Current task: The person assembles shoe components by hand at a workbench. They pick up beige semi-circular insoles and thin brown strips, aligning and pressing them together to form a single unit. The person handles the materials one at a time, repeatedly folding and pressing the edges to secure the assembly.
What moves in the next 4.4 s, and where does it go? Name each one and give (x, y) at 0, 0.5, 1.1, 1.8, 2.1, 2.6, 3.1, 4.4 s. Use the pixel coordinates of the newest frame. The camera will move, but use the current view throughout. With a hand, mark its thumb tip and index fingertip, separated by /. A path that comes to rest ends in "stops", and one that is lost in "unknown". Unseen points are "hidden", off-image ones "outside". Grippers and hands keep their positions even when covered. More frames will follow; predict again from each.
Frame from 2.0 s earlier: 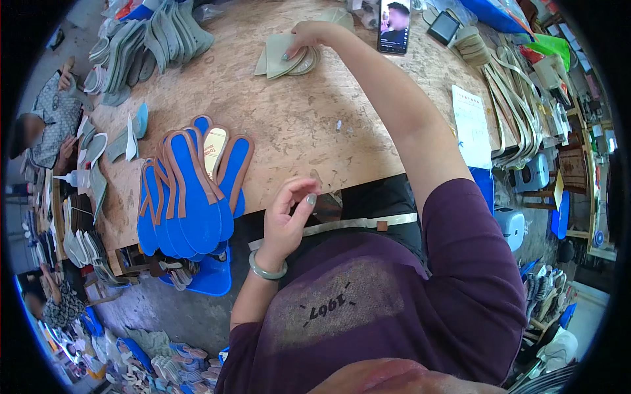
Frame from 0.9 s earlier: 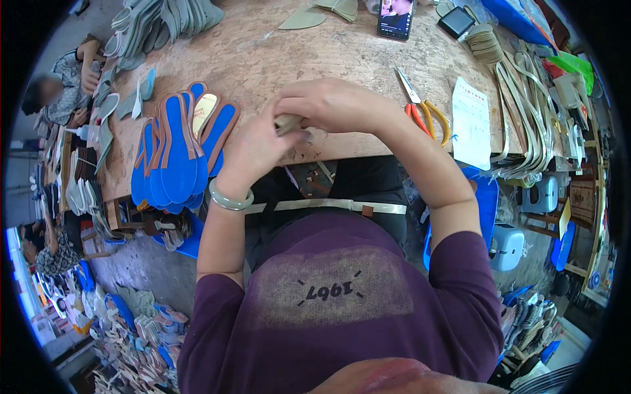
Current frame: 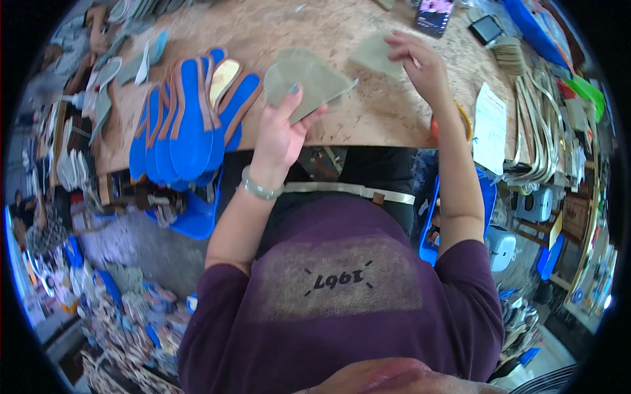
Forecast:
stack of beige semicircular pieces: (306, 82) (324, 90) (303, 91) (317, 88) (317, 93) (312, 90) (321, 94) (326, 89)
left hand: (293, 91)/(300, 79) (278, 84)/(322, 73) (270, 89)/(309, 75) (286, 92)/(318, 81) (280, 89)/(312, 76) (282, 95)/(311, 79) (286, 94)/(315, 79) (314, 96)/(329, 89)
right hand: (399, 51)/(392, 44) (340, 98)/(348, 76) (375, 83)/(370, 74) (340, 102)/(346, 90) (401, 70)/(411, 61) (336, 105)/(343, 80) (394, 76)/(405, 61) (375, 78)/(371, 74)

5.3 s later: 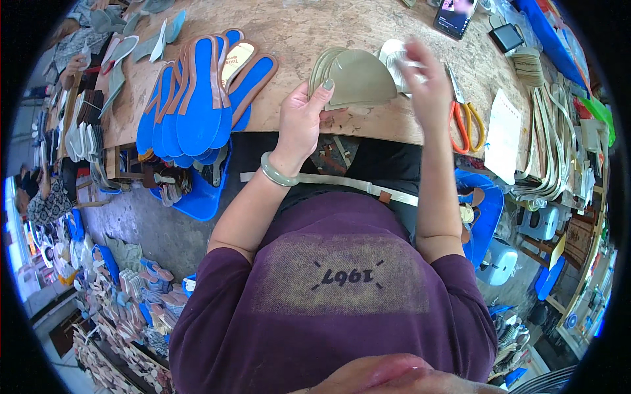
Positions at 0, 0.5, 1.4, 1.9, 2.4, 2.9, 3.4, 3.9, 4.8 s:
stack of beige semicircular pieces: (351, 79) (346, 78) (327, 67) (326, 62) (337, 69) (345, 73) (391, 58) (403, 67) (403, 67)
beige semicircular piece: hidden hidden hidden hidden hidden hidden (307, 57) (345, 82) (366, 92)
left hand: (327, 83)/(337, 77) (320, 78)/(332, 73) (305, 69)/(316, 58) (299, 62)/(308, 54) (309, 70)/(326, 68) (319, 72)/(334, 67) (275, 62)/(286, 52) (315, 78)/(331, 69) (329, 86)/(342, 78)
right hand: (395, 63)/(407, 51) (418, 59)/(428, 49) (382, 81)/(391, 58) (430, 65)/(441, 51) (427, 63)/(431, 52) (369, 80)/(379, 61) (417, 76)/(431, 52) (362, 93)/(375, 69) (377, 96)/(384, 69)

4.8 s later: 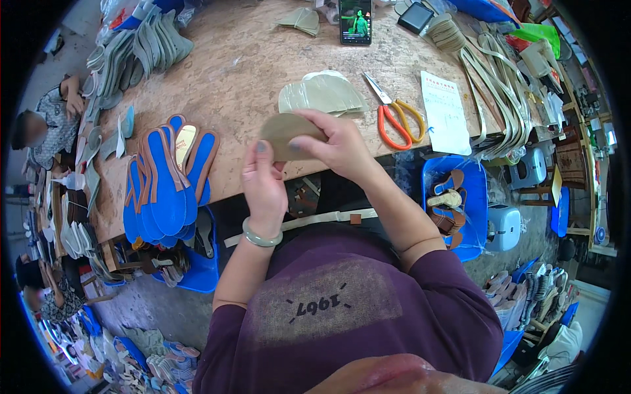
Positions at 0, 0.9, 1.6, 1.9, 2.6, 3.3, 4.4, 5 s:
beige semicircular piece: (291, 136) (301, 118) (287, 143) (288, 144) (290, 145) (291, 153) (292, 164) (291, 161)
left hand: (258, 144)/(267, 132) (287, 126)/(282, 118) (282, 158)/(279, 140) (283, 158)/(281, 141) (285, 160)/(285, 140) (281, 171)/(284, 154) (284, 176)/(288, 156) (264, 165)/(274, 161)
right hand: (301, 136)/(300, 108) (294, 133)/(298, 128) (292, 143)/(284, 144) (292, 143)/(285, 143) (293, 147)/(288, 149) (294, 153)/(290, 159) (296, 162)/(292, 166) (293, 174)/(289, 174)

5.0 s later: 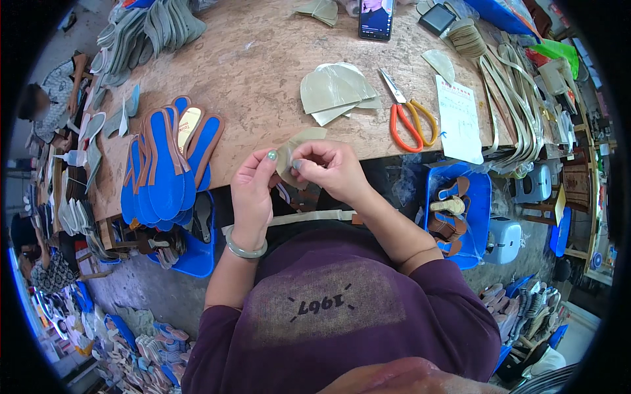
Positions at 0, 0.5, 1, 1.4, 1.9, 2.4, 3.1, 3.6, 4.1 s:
beige semicircular piece: (296, 153) (289, 144) (307, 164) (268, 131) (327, 169) (317, 153) (319, 147) stops
clear plastic film: hidden (295, 151) (319, 176) (396, 179) hidden hidden hidden hidden hidden
left hand: (268, 155)/(278, 152) (273, 156)/(280, 147) (286, 150)/(288, 143) (247, 125)/(248, 120) (306, 156)/(302, 140) (317, 178)/(310, 148) (309, 167)/(312, 140) (311, 164)/(316, 139) (313, 156)/(314, 145)
right hand: (297, 167)/(293, 166) (306, 161)/(305, 162) (327, 177)/(336, 189) (405, 180)/(409, 195) (340, 159)/(339, 146) (320, 163)/(320, 159) (319, 157)/(315, 151) (324, 156)/(317, 152) (329, 154)/(322, 152)

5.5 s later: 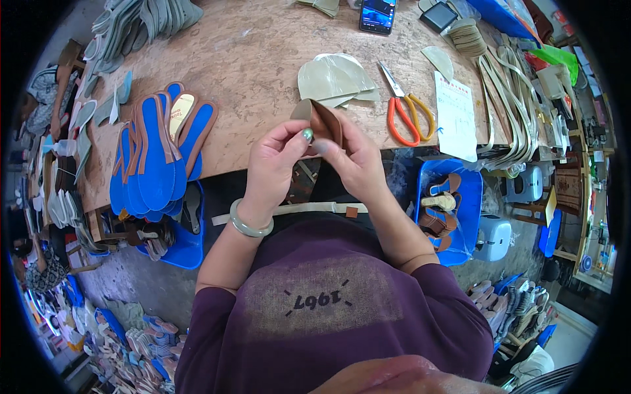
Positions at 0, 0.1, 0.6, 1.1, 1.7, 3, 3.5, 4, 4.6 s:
beige semicircular piece: (306, 118) (303, 116) (319, 130) (315, 144) (271, 69) (264, 63) stops
beige semicircular piece with brown back: (326, 124) (327, 128) (335, 137) (314, 134) (356, 113) (321, 127) (329, 128) (332, 135) (324, 142)
left hand: (300, 133)/(311, 125) (299, 135)/(309, 125) (315, 146)/(315, 118) (301, 152)/(307, 141) (251, 63)/(250, 54) (305, 146)/(306, 125) (313, 147)/(317, 126) (316, 146)/(317, 132) (307, 139)/(310, 135)
right hand: (324, 138)/(321, 115) (334, 127)/(326, 107) (336, 130)/(326, 111) (332, 140)/(324, 123) (368, 113)/(366, 98) (316, 141)/(313, 132) (325, 138)/(320, 134) (328, 143)/(325, 137) (328, 150)/(324, 148)

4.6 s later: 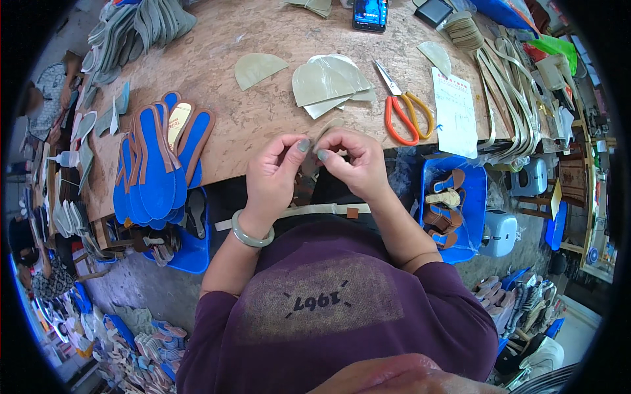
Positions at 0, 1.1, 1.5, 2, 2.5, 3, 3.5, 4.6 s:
beige semicircular piece with brown back: (315, 148) (326, 149) (318, 146) (265, 104) (262, 122) stops
beige semicircular piece: (326, 80) (326, 80) (326, 80) (326, 80) (317, 82) (318, 85) (326, 134) (337, 142)
clear plastic film: hidden (316, 165) (345, 163) (394, 173) hidden hidden hidden hidden
left hand: (302, 144)/(306, 139) (307, 146)/(317, 136) (298, 120)/(313, 116) (252, 88)/(260, 84) (259, 100)/(245, 80) (263, 115)/(248, 103) (312, 143)/(314, 117) (334, 163)/(334, 118)
right hand: (324, 153)/(320, 152) (321, 159)/(330, 170) (360, 168)/(370, 180) (402, 185)/(407, 191) (339, 93)/(347, 72) (339, 89)/(339, 78) (328, 140)/(337, 126) (341, 149)/(334, 143)

